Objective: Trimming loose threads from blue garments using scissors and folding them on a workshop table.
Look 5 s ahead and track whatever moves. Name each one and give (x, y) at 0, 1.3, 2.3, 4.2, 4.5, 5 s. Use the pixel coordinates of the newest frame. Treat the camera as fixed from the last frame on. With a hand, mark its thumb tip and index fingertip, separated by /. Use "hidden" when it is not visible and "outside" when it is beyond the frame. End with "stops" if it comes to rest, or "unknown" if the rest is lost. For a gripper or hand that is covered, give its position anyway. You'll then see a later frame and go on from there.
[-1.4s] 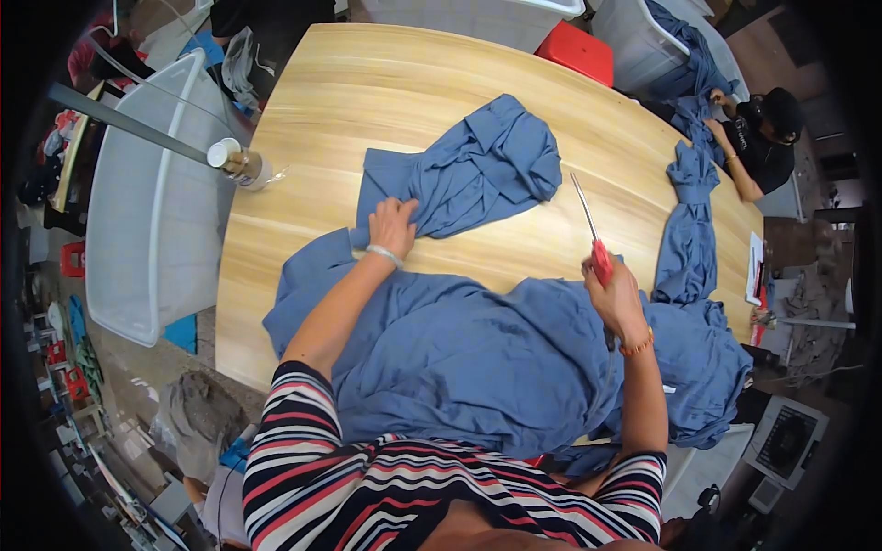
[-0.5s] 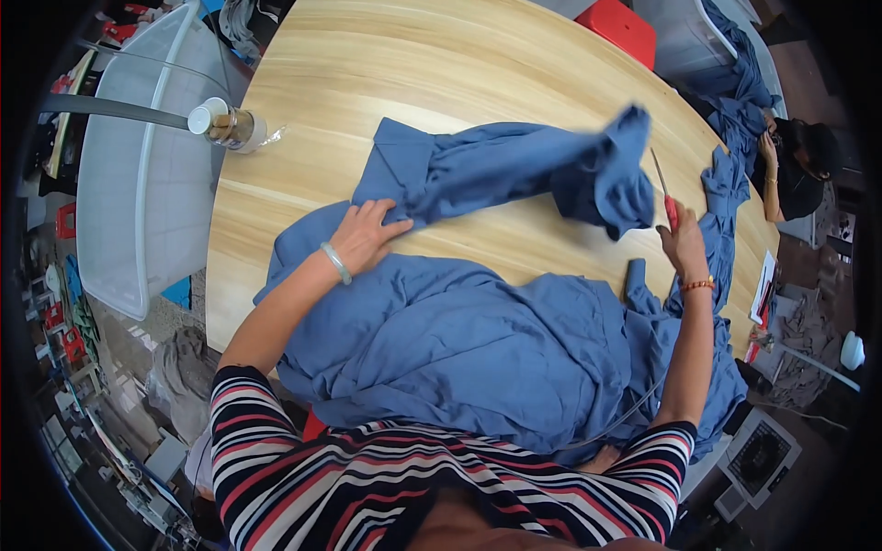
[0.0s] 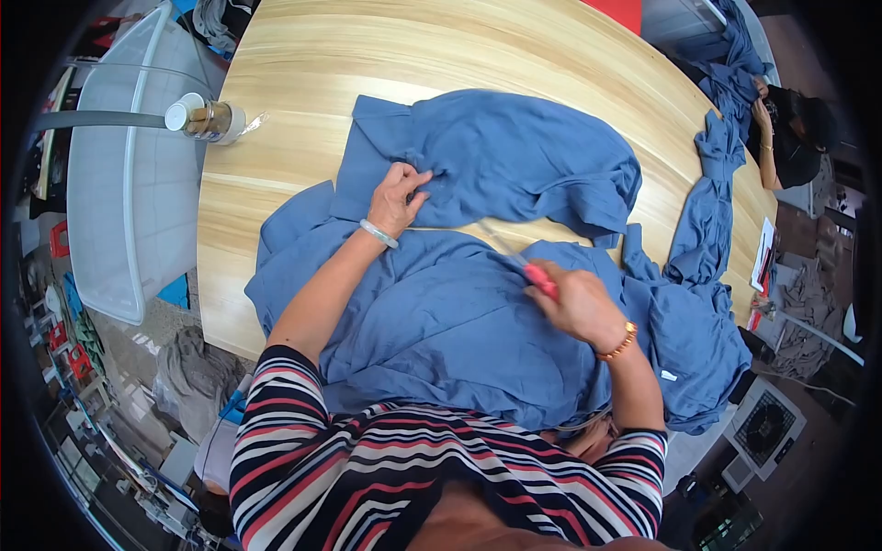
red-handled scissors: (532, 273) (537, 243) (538, 272) (502, 426) (476, 385) (475, 380)
blue button-up shirt: (493, 158) (499, 140) (320, 172) (377, 249) (355, 243) (346, 248)
left hand: (424, 195)/(427, 178) (443, 166)/(422, 140) (333, 214)/(332, 188) (354, 361)/(347, 340) (353, 355)/(345, 329) (357, 357)/(351, 332)
right hand: (536, 290)/(539, 264) (534, 271)/(541, 245) (544, 295)/(551, 282) (491, 433)/(507, 429) (465, 400)/(478, 392) (469, 393)/(482, 384)

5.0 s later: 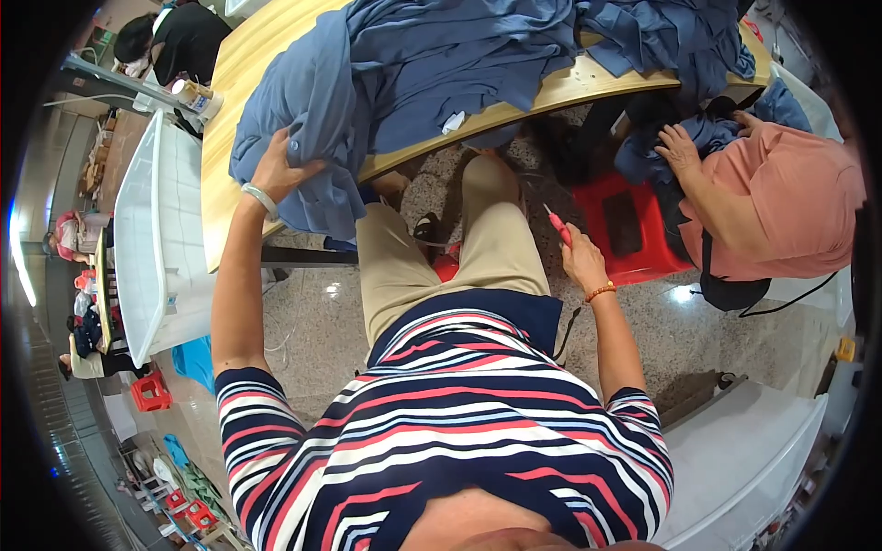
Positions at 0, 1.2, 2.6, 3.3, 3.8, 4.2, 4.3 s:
red-handled scissors: (555, 220) (575, 223) (544, 199) (554, 249) hidden hidden hidden
blue button-up shirt: (306, 117) (309, 110) (326, 103) (319, 110) (333, 119) stops
left hand: (320, 161)/(302, 131) (331, 154)/(308, 121) (353, 155)/(332, 128) (335, 155)/(312, 124) (354, 275)/(354, 271) (416, 264)/(423, 258) (394, 256)/(406, 253)
right hand: (563, 245)/(570, 223) (577, 246)/(583, 228) (556, 225)/(559, 212) (560, 267)/(567, 261) (554, 268)/(553, 258) (515, 241)/(515, 257) (505, 245)/(504, 261)

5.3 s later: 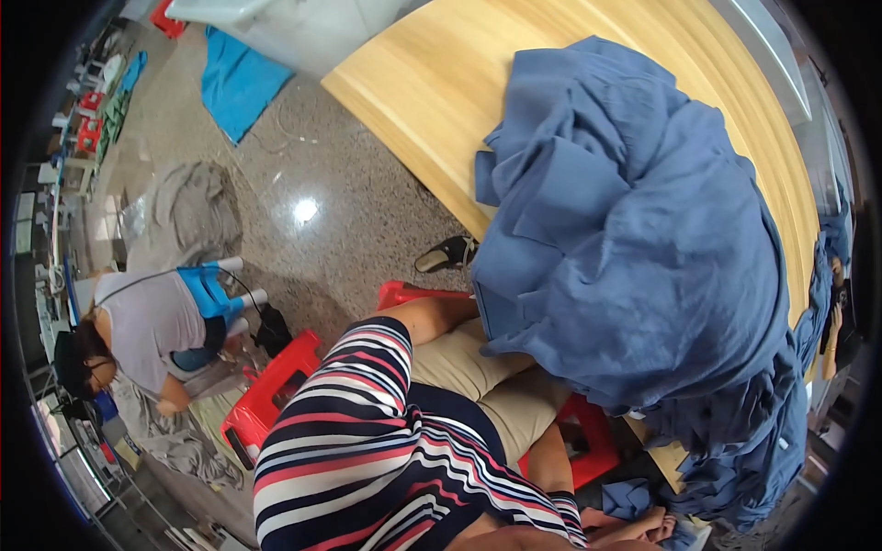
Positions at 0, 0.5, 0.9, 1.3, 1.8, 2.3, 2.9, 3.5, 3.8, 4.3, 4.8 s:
blue button-up shirt: (641, 241) (641, 241) (641, 241) (641, 241) (641, 241) (641, 241) (641, 241) (633, 202) (637, 169) (625, 128) (737, 359)
left hand: (459, 266)/(468, 269) (469, 264)/(478, 268) (483, 270)/(491, 278) (496, 270)/(502, 275) (538, 240)/(544, 242) (521, 215)/(532, 215) (474, 344)/(480, 320) (441, 85)/(425, 43) (560, 235)/(569, 166) (519, 109)/(533, 84) (551, 299)/(679, 279)
right hand: (546, 398)/(536, 401) (548, 404)/(540, 407) (549, 415)/(543, 416) (560, 424)/(558, 422) (562, 414)/(561, 409) (546, 415)/(541, 410) (677, 453)/(682, 422) (805, 288)/(815, 269) (764, 278)/(787, 245) (751, 168)/(752, 161) unknown

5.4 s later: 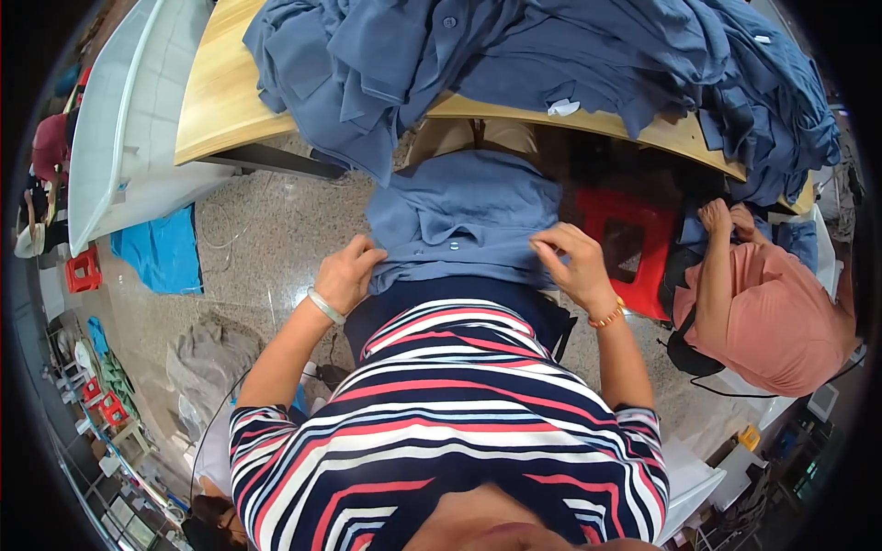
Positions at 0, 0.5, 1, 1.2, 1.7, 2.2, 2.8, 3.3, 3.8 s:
blue button-up shirt: (463, 218) (464, 216) (460, 220) (470, 217) (464, 236) (457, 232) (457, 229) (462, 230) (461, 235)
left hand: (367, 262)/(380, 253) (359, 278)/(370, 262) (358, 220)/(365, 209) (343, 216)/(345, 203) (409, 213)/(403, 206) (406, 209)/(407, 185) (423, 230)/(429, 223) (418, 224)/(421, 219) (417, 221)/(420, 215)
right hand: (531, 252)/(535, 238) (437, 237)/(450, 232) (426, 222)/(422, 212) (394, 222)/(390, 215) (424, 202)/(423, 205) (428, 191)/(432, 197) (432, 186)/(437, 182) (436, 202)/(435, 206) (438, 207)/(432, 196)

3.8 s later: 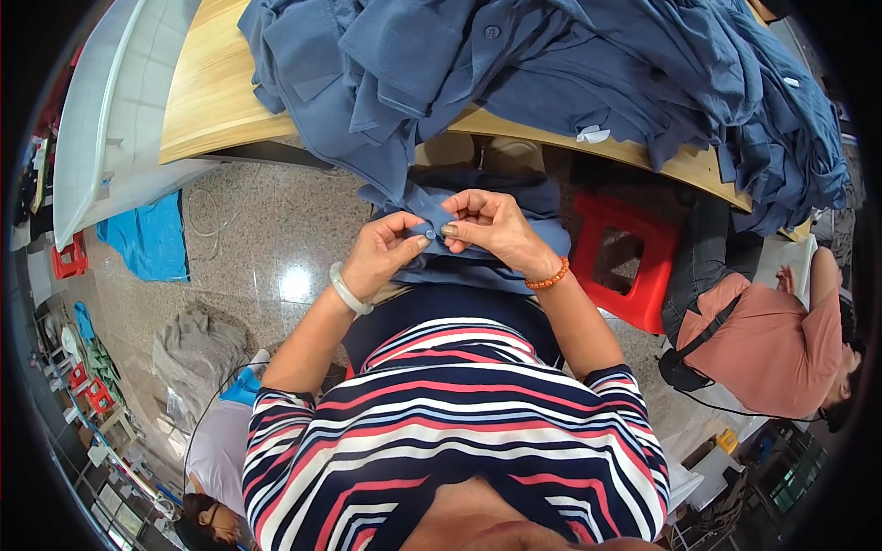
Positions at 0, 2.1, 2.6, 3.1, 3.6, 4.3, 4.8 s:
blue button-up shirt: (469, 251) (433, 234) (500, 220) (502, 233) (508, 228) (454, 237) (455, 243)
left hand: (426, 239)/(428, 231) (438, 227)/(435, 207) (411, 233)/(414, 223) (422, 220)/(419, 213) (409, 229)/(408, 224) (371, 228)/(373, 211) (388, 225)/(384, 219)
right hand: (449, 226)/(443, 212) (461, 229)/(457, 223) (432, 236)/(429, 227) (436, 218)/(436, 212) (424, 227)/(431, 225) (451, 214)/(465, 214) (413, 219)/(412, 204)

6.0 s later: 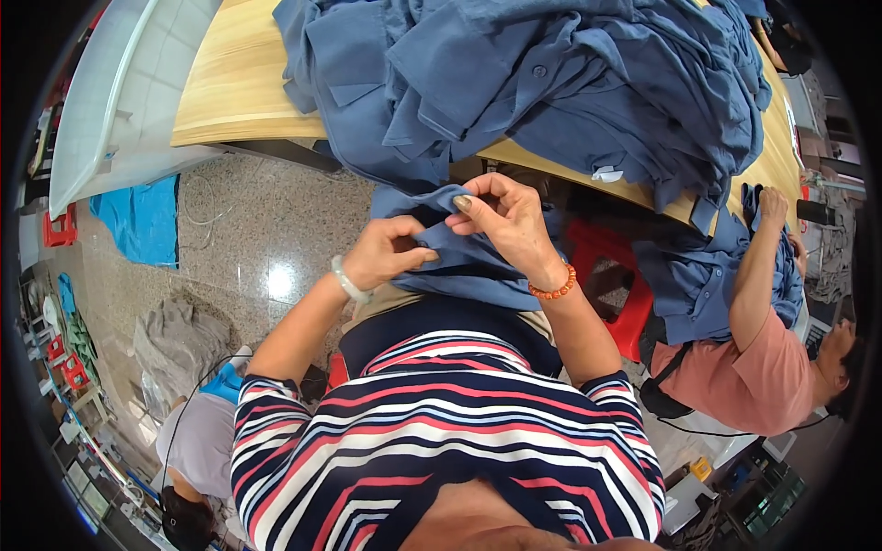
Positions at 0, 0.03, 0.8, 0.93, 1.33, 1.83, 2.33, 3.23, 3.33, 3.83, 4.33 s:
blue button-up shirt: (466, 256) (465, 256) (482, 248) (499, 244) (508, 250) (511, 242) (512, 246) (470, 250) (470, 249) (484, 247) (461, 249)
left hand: (431, 254)/(432, 246) (429, 255)/(429, 246) (427, 237)/(424, 234) (416, 238)/(412, 237) (406, 247)/(416, 228) (405, 240)/(405, 231) (408, 237)/(407, 229) (397, 230)/(399, 218) (401, 220)/(403, 209) (438, 266)/(442, 249) (401, 247)/(396, 234)
right hand: (459, 200)/(456, 199) (460, 199)/(458, 198) (442, 233)/(444, 227) (432, 246)/(433, 235) (428, 254)/(426, 242) (427, 248)/(430, 240) (426, 239)/(432, 235) (415, 233)/(414, 225) (419, 223)/(424, 221) (440, 206)/(435, 208) (445, 199)/(443, 197)

